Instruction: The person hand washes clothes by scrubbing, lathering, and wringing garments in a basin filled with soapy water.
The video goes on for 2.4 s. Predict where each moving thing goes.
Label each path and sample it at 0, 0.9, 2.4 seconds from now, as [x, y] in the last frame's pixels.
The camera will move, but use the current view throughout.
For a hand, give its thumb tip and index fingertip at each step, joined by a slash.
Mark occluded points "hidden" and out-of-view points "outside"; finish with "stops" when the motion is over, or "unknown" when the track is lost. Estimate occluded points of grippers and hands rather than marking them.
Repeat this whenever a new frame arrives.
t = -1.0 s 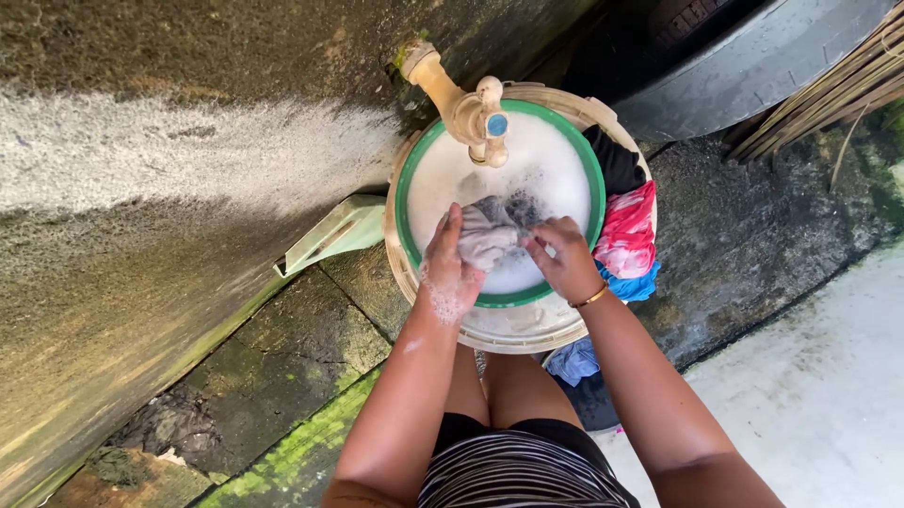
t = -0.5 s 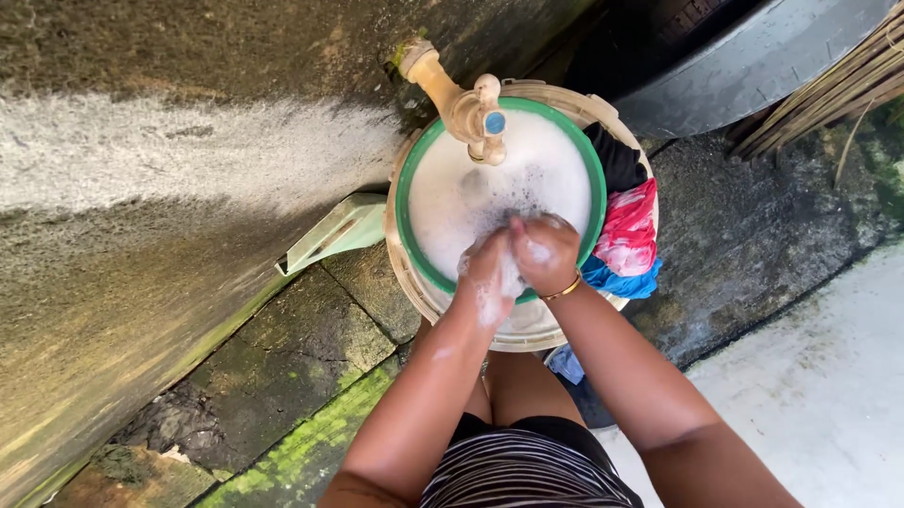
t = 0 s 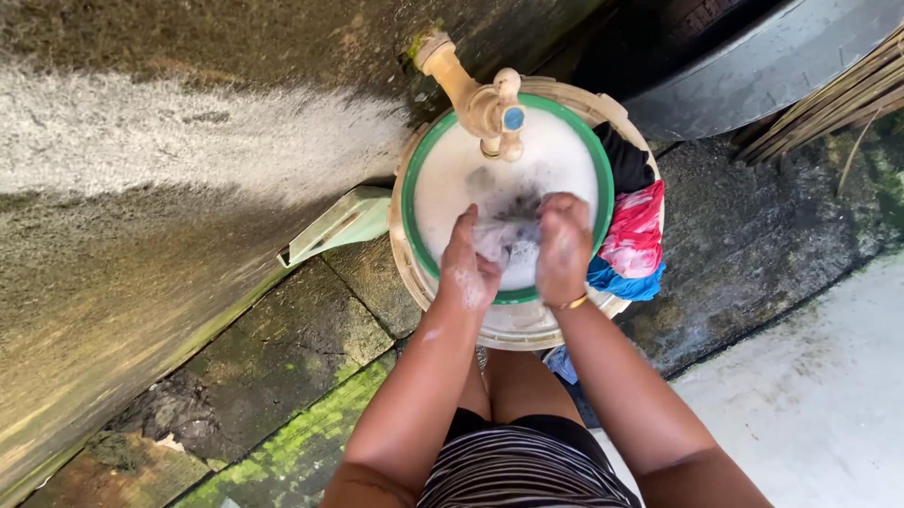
small light grey garment: [506, 237] [510, 241] [519, 269]
left hand: [472, 213]/[484, 214] [465, 208]/[482, 212] [489, 229]/[499, 240]
right hand: [538, 209]/[533, 214] [592, 203]/[561, 215] [539, 326]/[510, 244]

